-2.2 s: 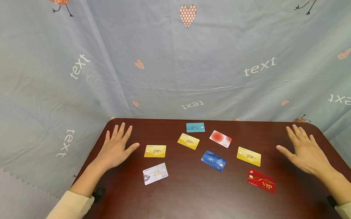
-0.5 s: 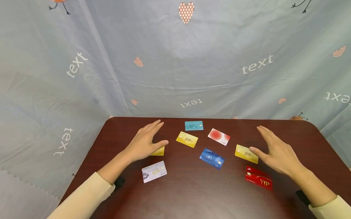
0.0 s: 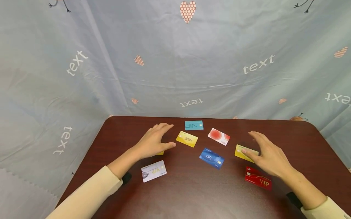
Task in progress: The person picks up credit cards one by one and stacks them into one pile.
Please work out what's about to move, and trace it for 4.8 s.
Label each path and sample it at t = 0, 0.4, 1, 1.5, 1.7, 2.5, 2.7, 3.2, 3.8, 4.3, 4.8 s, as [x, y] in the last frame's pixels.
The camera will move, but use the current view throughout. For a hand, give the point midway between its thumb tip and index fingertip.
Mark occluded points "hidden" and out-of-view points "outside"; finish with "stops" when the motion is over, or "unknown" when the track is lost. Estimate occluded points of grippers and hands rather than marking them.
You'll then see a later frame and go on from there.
left hand: [167, 134] [174, 137] [182, 140] [189, 144] [191, 145] [197, 152] stops
right hand: [237, 141] [230, 144] [223, 153] [218, 159] [217, 161] [214, 162] stops

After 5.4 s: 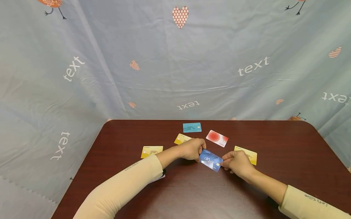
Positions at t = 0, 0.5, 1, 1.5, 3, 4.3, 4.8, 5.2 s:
dark blue VIP card: [211, 161] [210, 162] [211, 160] [208, 162] [200, 185] [200, 191] stops
left hand: [194, 155] [193, 155] [193, 156] [190, 159] [182, 180] [182, 187] [182, 187] [181, 184]
right hand: [213, 162] [213, 161] [213, 156] [210, 157] [202, 178] [202, 186] stops

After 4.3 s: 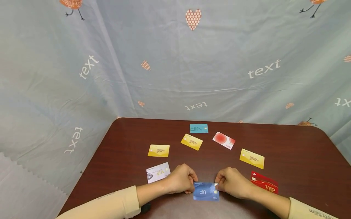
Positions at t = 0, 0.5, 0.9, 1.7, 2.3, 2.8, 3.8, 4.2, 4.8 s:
left hand: [188, 186] [188, 186] [187, 184] [168, 165] [154, 162] [142, 163] [139, 174] stops
right hand: [208, 187] [209, 187] [208, 185] [201, 167] [185, 164] [173, 163] [162, 167] [160, 169] [159, 169]

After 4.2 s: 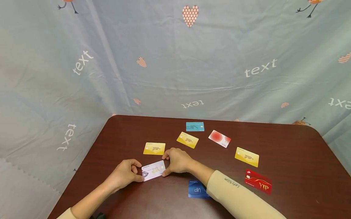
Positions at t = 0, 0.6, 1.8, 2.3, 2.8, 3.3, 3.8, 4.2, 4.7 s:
white VIP card: [154, 171] [153, 172] [153, 171] [154, 170] [160, 168] [170, 169] [183, 172] [190, 177] [197, 181]
left hand: [136, 173] [136, 174] [136, 171] [138, 168] [143, 166] [153, 165] [166, 168] [173, 171] [179, 176]
right hand: [155, 167] [154, 167] [155, 165] [156, 163] [163, 162] [173, 164] [185, 166] [192, 171] [199, 175]

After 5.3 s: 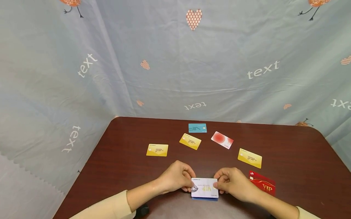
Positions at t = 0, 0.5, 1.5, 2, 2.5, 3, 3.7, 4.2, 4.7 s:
left hand: [187, 182] [188, 183] [185, 185] [186, 185] [187, 184] [188, 182] [204, 170] [216, 168] [229, 167]
right hand: [205, 182] [206, 185] [206, 187] [206, 187] [206, 187] [206, 185] [226, 178] [240, 179] [255, 178]

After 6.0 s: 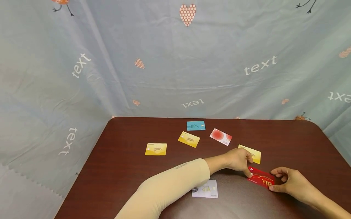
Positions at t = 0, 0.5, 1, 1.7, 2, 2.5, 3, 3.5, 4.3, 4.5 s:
dark red VIP card: [262, 178] [261, 178] [262, 178] [261, 178] [262, 179] [262, 179] [260, 176] [257, 173] [246, 173] [242, 173]
left hand: [243, 170] [242, 172] [242, 172] [242, 173] [243, 173] [243, 172] [242, 168] [240, 165] [229, 165] [225, 166]
right hand: [260, 178] [260, 179] [260, 180] [260, 179] [261, 179] [262, 177] [262, 172] [258, 168] [245, 168] [241, 167]

